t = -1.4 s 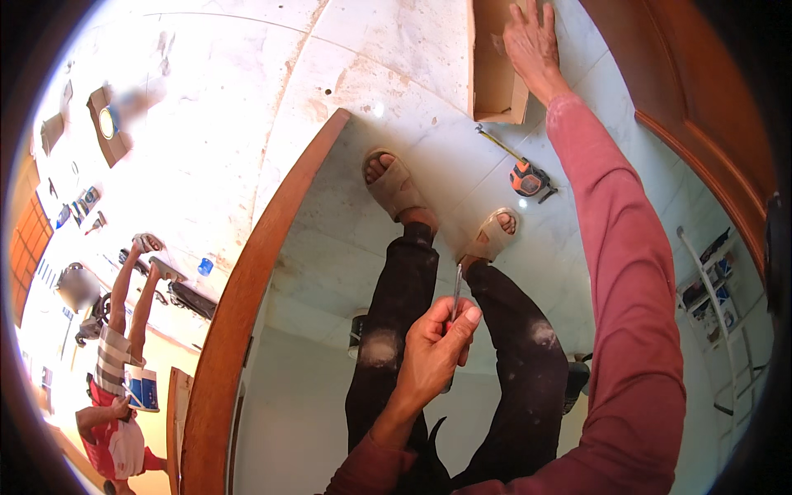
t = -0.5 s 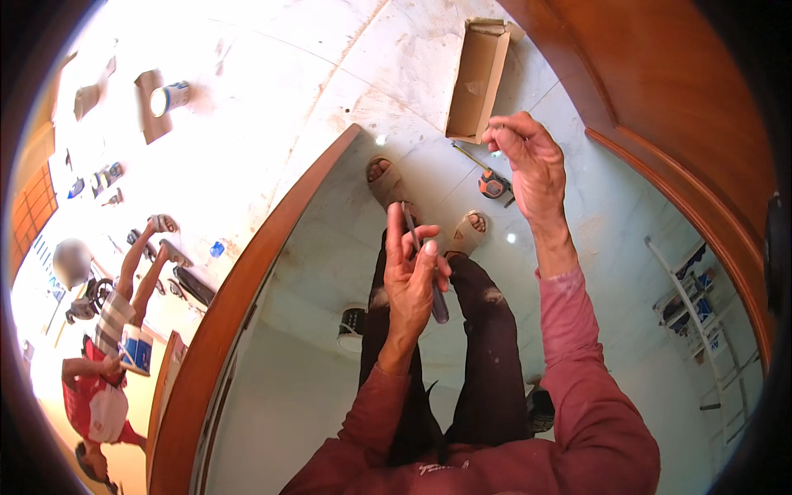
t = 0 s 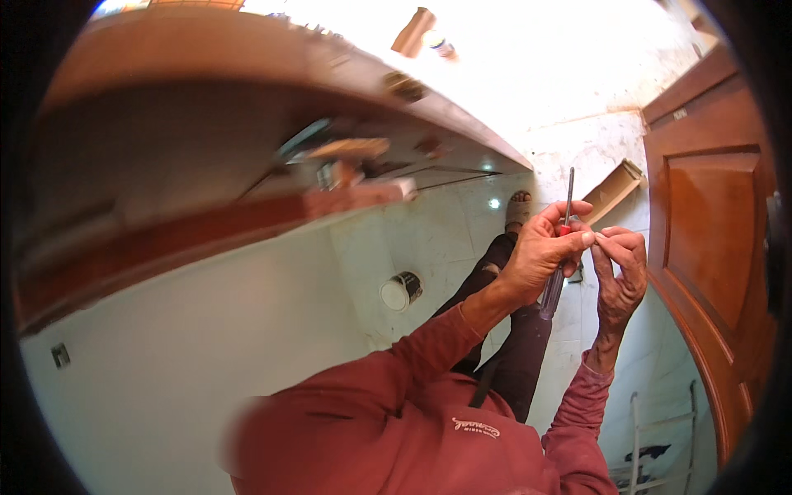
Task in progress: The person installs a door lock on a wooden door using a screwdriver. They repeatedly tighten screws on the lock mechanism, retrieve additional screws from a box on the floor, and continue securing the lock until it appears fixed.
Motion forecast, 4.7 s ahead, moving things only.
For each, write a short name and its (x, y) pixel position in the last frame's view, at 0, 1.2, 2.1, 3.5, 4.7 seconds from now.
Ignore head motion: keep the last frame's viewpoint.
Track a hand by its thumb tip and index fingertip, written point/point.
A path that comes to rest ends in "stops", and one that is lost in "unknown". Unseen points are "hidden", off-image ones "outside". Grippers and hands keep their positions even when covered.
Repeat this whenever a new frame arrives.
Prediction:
screwdriver with clear and red handle: (562, 241) (340, 237) (295, 214) (430, 280) (458, 221)
small metal screw: (595, 235) (372, 128) (355, 98) hidden (381, 88)
left hand: (590, 232)/(585, 204) (354, 188)/(344, 172) (323, 166)/(309, 149) (301, 190)/(303, 153) (377, 162)/(329, 128)
right hand: (594, 246)/(599, 236) (409, 153)/(401, 131) (367, 102)/(394, 88) (450, 331)/(484, 277) (464, 305)/(498, 243)

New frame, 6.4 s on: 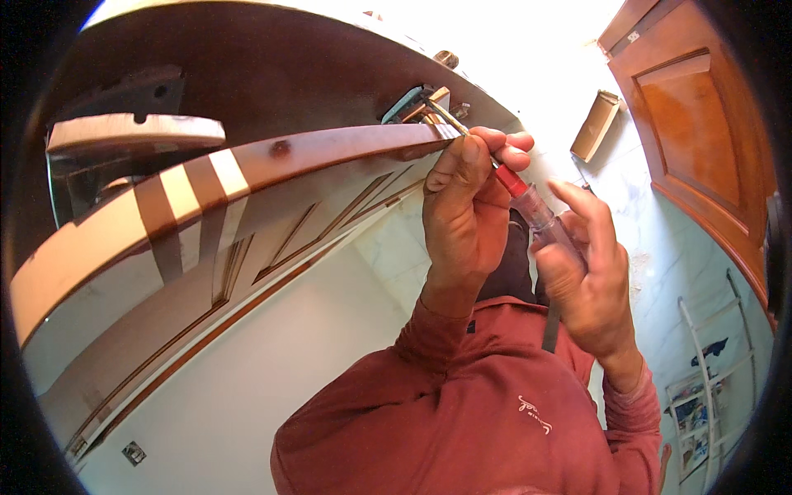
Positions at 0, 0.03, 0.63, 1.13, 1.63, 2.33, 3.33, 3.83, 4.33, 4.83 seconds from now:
screwdriver with clear and red handle: (507, 178) (508, 180) (502, 183) (507, 180) (503, 184) (509, 196) (501, 198) (427, 235) (453, 208) (475, 188)
small metal screw: (424, 98) (424, 98) (427, 99) (428, 100) (427, 107) (437, 118) (426, 130) (361, 171) (377, 143) (399, 122)
left hand: (459, 149)/(495, 138) (460, 151)/(495, 139) (452, 144)/(488, 135) (451, 144)/(481, 130) (456, 148)/(494, 140) (470, 171)/(501, 156) (455, 165)/(482, 151) (392, 205)/(426, 200) (408, 169)/(447, 161) (433, 165)/(462, 154)
right hand: (547, 242)/(552, 197) (539, 244)/(555, 192) (539, 246)/(548, 188) (554, 231)/(546, 198) (541, 251)/(556, 224) (565, 244)/(534, 242) (537, 256)/(540, 207) (458, 290)/(468, 249) (476, 275)/(495, 227) (505, 242)/(506, 215)

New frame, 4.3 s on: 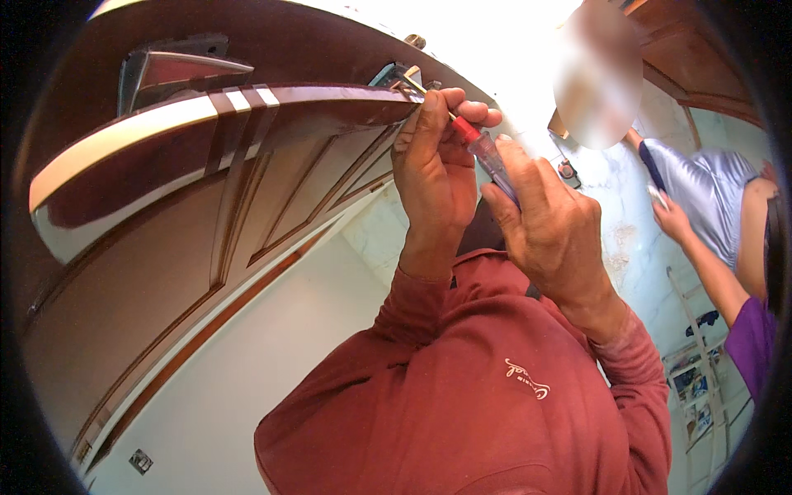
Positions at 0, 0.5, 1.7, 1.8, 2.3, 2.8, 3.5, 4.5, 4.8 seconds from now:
screwdriver with clear and red handle: (465, 129) (480, 116) (480, 119) (480, 117) (473, 119) (474, 119) (478, 115) stops
small metal screw: (400, 74) (415, 62) (419, 61) (420, 59) (419, 64) (416, 66) (421, 54) (423, 51) (429, 51)
left hand: (423, 100)/(455, 95) (443, 99)/(466, 92) (443, 95)/(471, 91) (443, 93)/(471, 89) (434, 94)/(465, 91) (440, 96)/(470, 94) (399, 84)/(377, 69) (448, 112)/(475, 103) (454, 97)/(490, 97)
right hand: (491, 185)/(503, 140) (512, 157)/(509, 138) (532, 144)/(515, 143) (517, 160)/(517, 132) (515, 162)/(508, 145) (498, 176)/(507, 130) (530, 138)/(498, 133) (537, 134)/(507, 141) (505, 169)/(515, 142)

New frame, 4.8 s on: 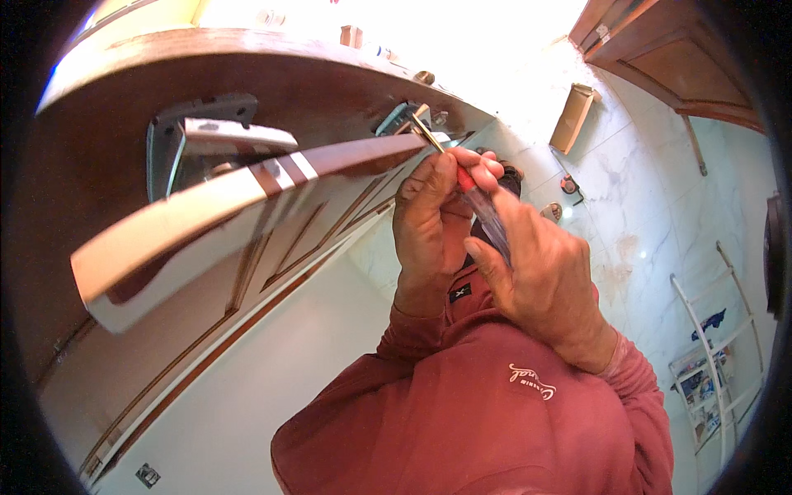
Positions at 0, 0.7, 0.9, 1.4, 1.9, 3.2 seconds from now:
left hand: (436, 163)/(471, 161) (429, 151)/(461, 149) (427, 152)/(460, 149) (434, 161)/(466, 157) (429, 169)/(452, 166) (403, 158)/(390, 154)
right hand: (485, 231)/(495, 203) (492, 221)/(489, 194) (474, 234)/(490, 192) (511, 209)/(485, 213) (482, 239)/(488, 194) (503, 200)/(482, 201)

